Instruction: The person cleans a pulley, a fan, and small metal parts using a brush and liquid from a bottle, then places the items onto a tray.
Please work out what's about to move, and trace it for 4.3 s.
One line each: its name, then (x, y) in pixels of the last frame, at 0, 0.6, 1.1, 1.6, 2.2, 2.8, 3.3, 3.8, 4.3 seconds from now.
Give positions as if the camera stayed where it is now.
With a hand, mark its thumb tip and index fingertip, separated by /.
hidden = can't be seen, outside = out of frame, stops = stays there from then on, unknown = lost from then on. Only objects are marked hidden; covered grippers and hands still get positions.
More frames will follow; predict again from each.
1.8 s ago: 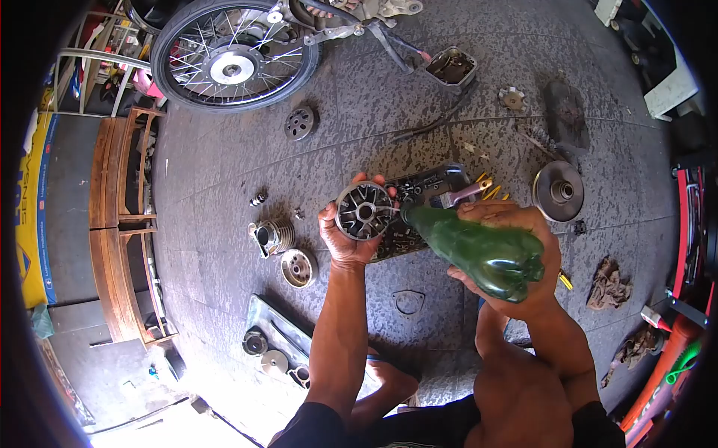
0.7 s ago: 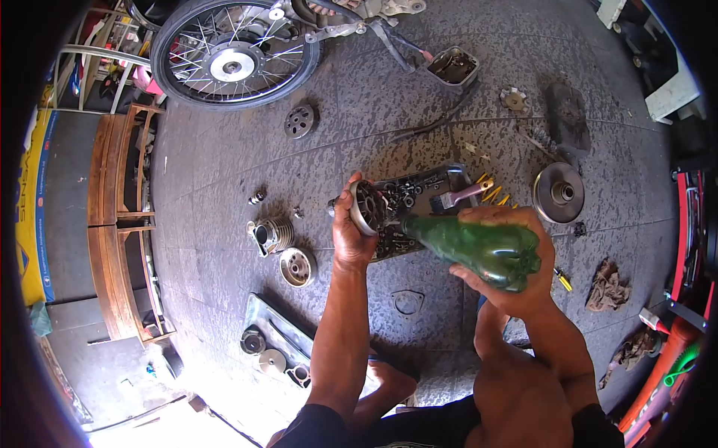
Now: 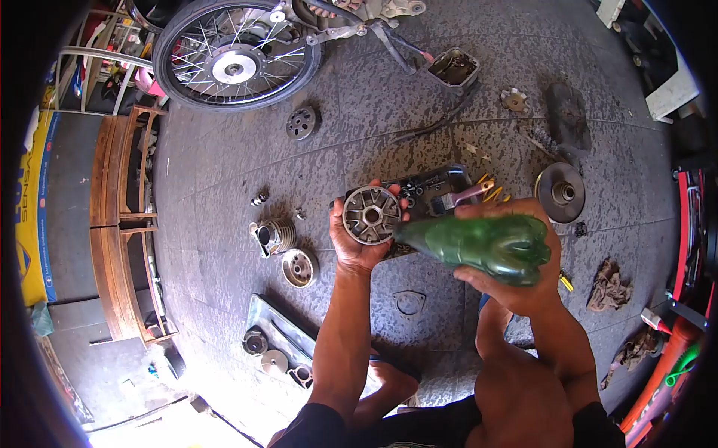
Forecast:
silver variator pulley: (371, 215) (380, 213) (385, 215) (377, 205) (385, 203) stops
green plastic bottle: (480, 244) (482, 246) (485, 244) (488, 229) (489, 235) (495, 214) (495, 215) (492, 230) (488, 237)
left hand: (336, 196)/(380, 178) (366, 189)/(384, 177) (368, 191)/(386, 177) (339, 191)/(374, 187) (344, 195)/(384, 196) (346, 194)/(391, 178) (356, 192)/(395, 179) stops
right hand: (460, 273)/(494, 207) (458, 279)/(499, 211) (458, 274)/(498, 211) (469, 264)/(507, 198) (465, 265)/(505, 209) (485, 240)/(524, 185) (484, 241)/(526, 186) (474, 260)/(519, 205) (468, 265)/(512, 211)

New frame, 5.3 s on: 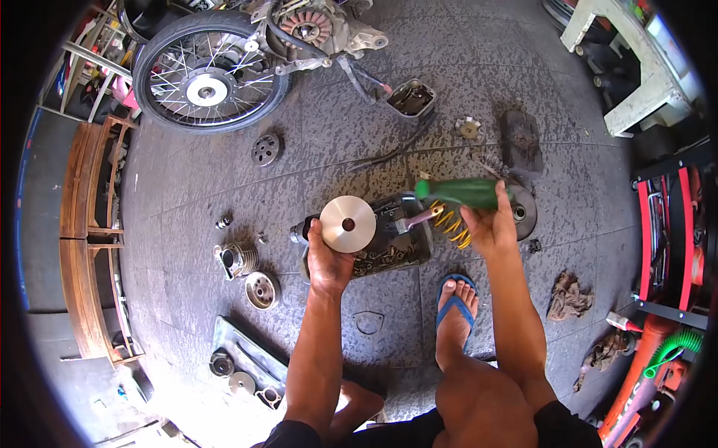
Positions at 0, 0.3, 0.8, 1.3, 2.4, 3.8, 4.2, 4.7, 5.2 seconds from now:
silver variator pulley: (348, 224) (345, 225) (316, 246) (246, 350) (232, 367) (226, 364) stops
green plastic bottle: (464, 193) (474, 174) (466, 184) stops
purple-handled paintbrush: (414, 220) (414, 220) (414, 220) (414, 220) (414, 220) (406, 235) (393, 239) (413, 245) (398, 244)
left hand: (310, 217)/(334, 206) (315, 219)/(336, 213) (310, 220)/(328, 220) (235, 350)/(256, 345) (222, 371)/(230, 373) (356, 234)/(347, 222) (364, 225)/(370, 232) (374, 242)/(363, 228) (351, 251)/(331, 228)
right hand: (500, 179)/(481, 181) (479, 167)/(464, 169) (508, 196)/(496, 189) (436, 313)/(441, 293) (451, 294)/(452, 258) (396, 233)/(403, 227) (387, 236)/(388, 235) (403, 239)/(405, 243) (391, 242)/(392, 242)

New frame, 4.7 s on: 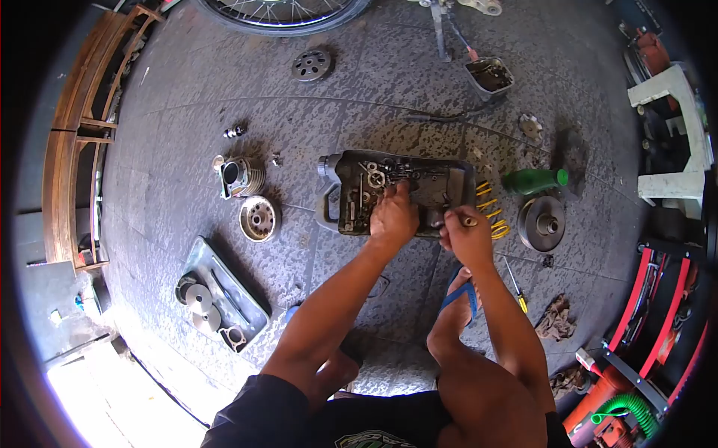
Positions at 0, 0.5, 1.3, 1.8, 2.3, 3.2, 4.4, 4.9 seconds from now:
purple-handled paintbrush: (451, 220) (437, 213) (446, 216) (463, 211) (454, 212) (440, 212) (440, 195) (453, 193)
left hand: (412, 203)/(403, 182) (381, 203)/(367, 171) (397, 203)/(386, 191) (402, 192)/(395, 190) (417, 206)/(416, 195) (386, 212)/(369, 195) (401, 191)/(395, 172) (400, 215)/(379, 170)
right hand: (450, 210)/(449, 215) (439, 209)/(436, 210) (437, 210)/(440, 203) (459, 204)/(462, 202) (457, 206)/(453, 207) (443, 210)/(440, 211) (439, 193)/(440, 182) (450, 187)/(452, 184)

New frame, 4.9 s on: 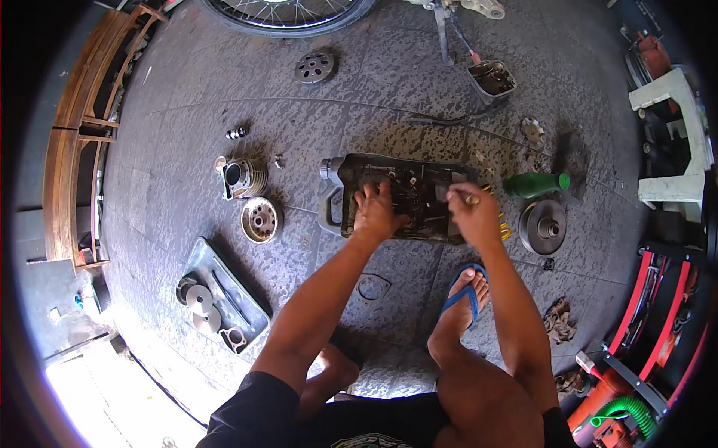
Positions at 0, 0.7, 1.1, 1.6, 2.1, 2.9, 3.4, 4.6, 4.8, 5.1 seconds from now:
purple-handled paintbrush: (455, 196) (476, 171) (476, 171) (476, 171) (476, 171) (476, 171) (474, 172) (449, 200) (446, 205) (426, 215)
bunch of small metal parts: (409, 202) (395, 194) (364, 191) (352, 177) (358, 179) (383, 177) (418, 192) stops
left hand: (402, 218)/(382, 173) (385, 199)/(371, 184) (365, 183)/(374, 183) (348, 174)/(366, 175) (345, 170)/(363, 175) (392, 206)/(378, 175) (406, 205)/(383, 177) (393, 183)/(385, 183) (363, 175)/(383, 179) (358, 180)/(383, 175)
right hand: (452, 190)/(455, 187) (418, 213)/(422, 182) (393, 225)/(384, 173) (387, 219)/(373, 187) (386, 214)/(372, 184) (409, 211)/(403, 191) (470, 159)/(485, 163) (448, 197)/(449, 189) (444, 203)/(443, 193) (419, 218)/(420, 207)

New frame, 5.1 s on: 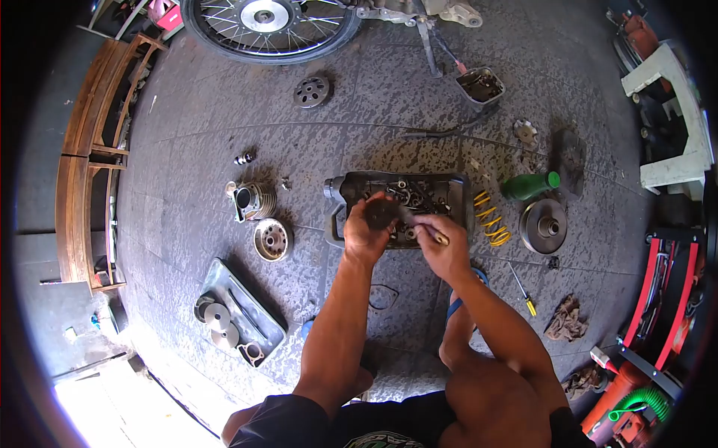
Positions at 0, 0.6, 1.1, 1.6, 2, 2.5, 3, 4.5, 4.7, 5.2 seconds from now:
purple-handled paintbrush: (422, 225) (429, 212) (420, 228) (426, 210) (469, 188) (443, 217) stops
dark round sprocket: (380, 214) (382, 212) (377, 213) (383, 214) (373, 209) hidden hidden (362, 210) (363, 212) (364, 218)
bunch of small metal parts: (411, 199) (411, 199) (411, 199) (411, 199) (411, 199) (384, 203) (374, 205) (370, 198) (372, 194) (360, 203)
left hand: (359, 197)/(382, 190) (359, 196)/(382, 192) (360, 197)/(386, 187) (362, 195)/(386, 191) (385, 206)/(377, 201) (394, 222)/(374, 204) (391, 225)/(372, 205) (359, 194)/(371, 204) (367, 190)/(388, 176) (363, 205)/(379, 193)
right hand: (416, 228)/(415, 218) (425, 213)/(424, 204) (412, 232)/(410, 224) (423, 209)/(423, 200) (483, 181)/(502, 165) (409, 237)/(402, 186) (401, 229)/(383, 201) (391, 206)/(394, 197) (383, 209)/(388, 193) (371, 216)/(377, 205)

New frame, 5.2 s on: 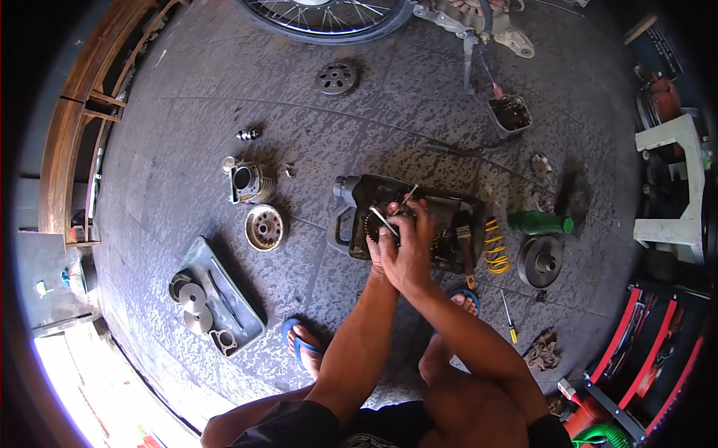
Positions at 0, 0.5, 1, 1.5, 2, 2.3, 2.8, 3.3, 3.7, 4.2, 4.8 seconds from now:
green plastic bottle: (540, 223) (540, 223) (540, 223) (529, 216) (499, 287) (482, 282) (479, 280) (473, 286) (454, 294) (422, 282) (461, 264)
bunch of small metal parts: (393, 218) (389, 224) (396, 227) (409, 236) (403, 232) (400, 234) (398, 238) (401, 239) (396, 235) (390, 230) (381, 233)
left hand: (376, 213)/(396, 203) (371, 216)/(389, 205) (370, 203)/(386, 203) (382, 207)/(400, 210) (387, 204)/(401, 204) (385, 206)/(399, 207) (392, 207)/(402, 212) (386, 204)/(404, 211) (385, 201)/(404, 209) (383, 200)/(408, 207) (373, 202)/(390, 206)
right hand: (387, 227)/(395, 217) (397, 227)/(401, 219) (538, 244)/(524, 241) (548, 212)/(533, 207) (493, 302)/(527, 261) (461, 301)/(508, 264) (448, 304)/(499, 260) (449, 311)/(494, 266) (444, 318)/(478, 268) (415, 307)/(423, 247) (451, 284)/(489, 245)

